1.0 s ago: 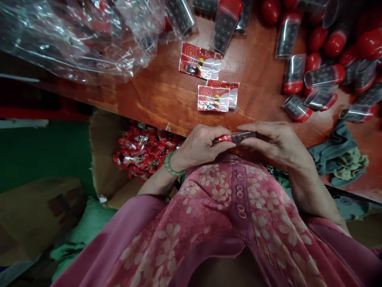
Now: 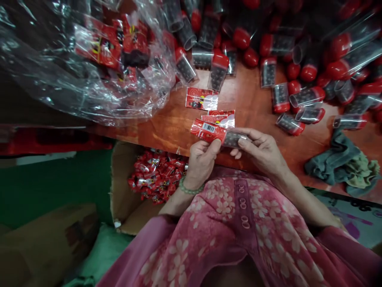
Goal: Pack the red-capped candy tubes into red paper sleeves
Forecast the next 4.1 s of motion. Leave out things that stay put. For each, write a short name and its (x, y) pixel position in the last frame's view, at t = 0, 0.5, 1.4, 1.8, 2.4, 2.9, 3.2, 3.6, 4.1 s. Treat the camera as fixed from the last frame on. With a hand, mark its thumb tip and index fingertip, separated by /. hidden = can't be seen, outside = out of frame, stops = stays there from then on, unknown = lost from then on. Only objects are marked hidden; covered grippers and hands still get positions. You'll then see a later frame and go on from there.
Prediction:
red-capped clear candy tube: (230, 138) (226, 135) (219, 135) (223, 138) (223, 139) (226, 138) (223, 133) (222, 133) (220, 129)
red printed sleeve: (208, 131) (209, 118) (199, 123) (204, 125) (209, 126) (214, 128) (211, 121) (210, 125) (215, 127)
left hand: (220, 140)/(218, 146) (219, 133)/(224, 136) (209, 130)/(222, 130) (225, 134)/(228, 134) (218, 130)/(232, 133) (224, 136)/(235, 137) (211, 136)/(228, 134) (212, 129)/(231, 130) (213, 129)/(229, 129)
right hand: (238, 142)/(231, 133) (227, 141)/(226, 137) (218, 145)/(218, 140) (220, 147)/(217, 140) (223, 151)/(234, 140) (225, 148)/(235, 141) (226, 144)/(232, 136) stops

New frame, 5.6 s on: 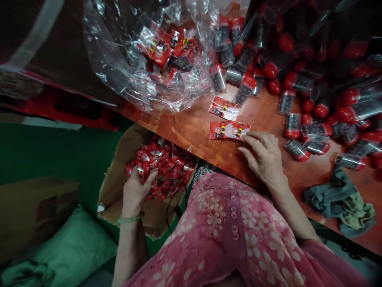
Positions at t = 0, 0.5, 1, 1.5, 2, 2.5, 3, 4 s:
red-capped clear candy tube: (297, 150) (297, 150) (297, 150) (297, 150) (297, 150) (297, 150) (297, 150) (312, 158)
red printed sleeve: (222, 130) (223, 129) (214, 126) (216, 131) (193, 128) (190, 129) (250, 146) (267, 165)
red printed sleeve: hidden hidden hidden hidden (212, 133) (216, 158) (256, 154) (256, 154)
right hand: (239, 149)/(239, 141) (243, 143)/(237, 138) (250, 149)/(245, 139) (230, 153)/(227, 145) (215, 147)/(208, 137) (224, 165)/(219, 159) (269, 165)/(269, 156) (318, 164)/(343, 146)

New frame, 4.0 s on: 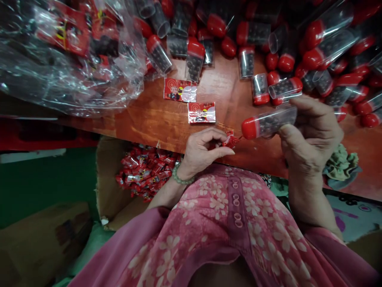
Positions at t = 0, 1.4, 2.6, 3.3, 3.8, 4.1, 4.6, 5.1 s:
red-capped clear candy tube: (269, 123) (240, 142) (233, 129) (233, 127) (235, 130) (233, 127) (225, 129) (228, 137)
red printed sleeve: (226, 143) (220, 143) (219, 140) (221, 141) (224, 140) (226, 137) (216, 146) (220, 152)
left hand: (236, 152)/(227, 145) (226, 152)/(226, 152) (227, 148)/(220, 146) (227, 142)/(222, 144) (229, 142)/(223, 145) (229, 142)/(225, 146) (229, 139)/(228, 147) (232, 141)/(232, 149)
right hand: (278, 127)/(297, 99) (223, 147)/(225, 149) (241, 126)/(233, 115) (238, 112)/(239, 114) (236, 112)/(236, 117) (230, 109)/(233, 117) (213, 110)/(223, 118) (222, 121)/(223, 124)

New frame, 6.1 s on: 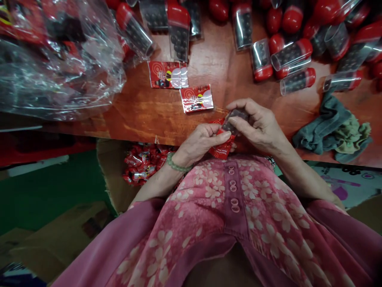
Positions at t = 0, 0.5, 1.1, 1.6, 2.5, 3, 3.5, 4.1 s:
red-capped clear candy tube: (232, 125) (230, 125) (223, 132) (219, 141) hidden hidden hidden hidden
red printed sleeve: hidden hidden (213, 124) (213, 124) (225, 127) (224, 126) (223, 127) (226, 123)
left hand: (236, 136)/(232, 141) (239, 132)/(233, 134) (227, 134)/(231, 141) (226, 133)/(230, 138) (225, 141)/(225, 127) (219, 131)/(223, 127) (219, 128)/(223, 128) (221, 125)/(224, 127)
right hand: (228, 120)/(226, 113) (225, 122)/(230, 116) (224, 127)/(218, 125) (221, 140)/(214, 130) (229, 130)/(229, 125) (231, 134)/(223, 122) (231, 123)/(224, 130) (238, 124)/(231, 117)

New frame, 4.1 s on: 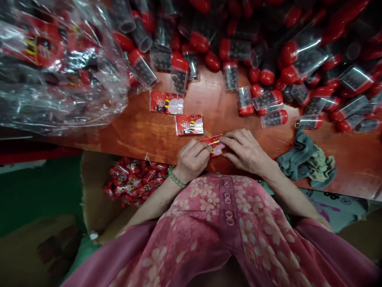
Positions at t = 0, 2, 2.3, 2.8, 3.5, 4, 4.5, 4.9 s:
red-capped clear candy tube: (267, 100) hidden (234, 156) (225, 161) (222, 154) (220, 157) (219, 146) (211, 143)
red printed sleeve: (214, 148) (209, 161) (208, 164) (211, 165) (210, 160) (210, 159) (199, 145) (190, 132)
red printed sleeve: (211, 140) (219, 135) stops
left hand: (210, 149)/(212, 151) (214, 165)/(206, 163) (217, 168)/(209, 165) (216, 165)/(212, 165) (221, 165)/(218, 161) (222, 164)/(219, 158) (206, 159)/(208, 140) (204, 140)/(206, 144)

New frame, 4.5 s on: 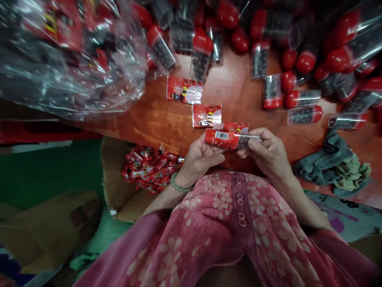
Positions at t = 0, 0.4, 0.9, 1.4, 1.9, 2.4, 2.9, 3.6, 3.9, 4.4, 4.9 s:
red-capped clear candy tube: (241, 141) (232, 137) (224, 134) (223, 131) (185, 151) hidden hidden hidden hidden hidden hidden
red printed sleeve: (221, 139) (211, 124) (207, 118) (217, 127) (180, 150) hidden hidden hidden hidden hidden hidden
red printed sleeve: (236, 128) (236, 128) (236, 128) (236, 128) (236, 128) (234, 130) (242, 126) (245, 130) (244, 128) (248, 137) (241, 146)
red-capped clear candy tube: (272, 92) (272, 92) (272, 92) (272, 92) (272, 92) (272, 92) (272, 92) (267, 91) (268, 95) (306, 122) (276, 132)
left hand: (227, 154)/(227, 133) (226, 133)/(225, 137) (220, 127)/(228, 128) (225, 137)/(226, 144) (192, 162)/(198, 155) (155, 175)/(146, 163) (237, 137)/(244, 127) (242, 136)/(238, 140) (239, 136)/(239, 138) (248, 141)/(241, 140) (246, 144)/(237, 143)
right hand: (248, 141)/(249, 136) (233, 143)/(230, 139) (224, 140)/(224, 133) (218, 144)/(229, 138) (203, 176)/(214, 162) (238, 140)/(237, 133) (242, 133)/(238, 132) (261, 84)/(274, 72) (263, 93)/(271, 75) (311, 125)/(331, 80) (274, 138)/(283, 117)

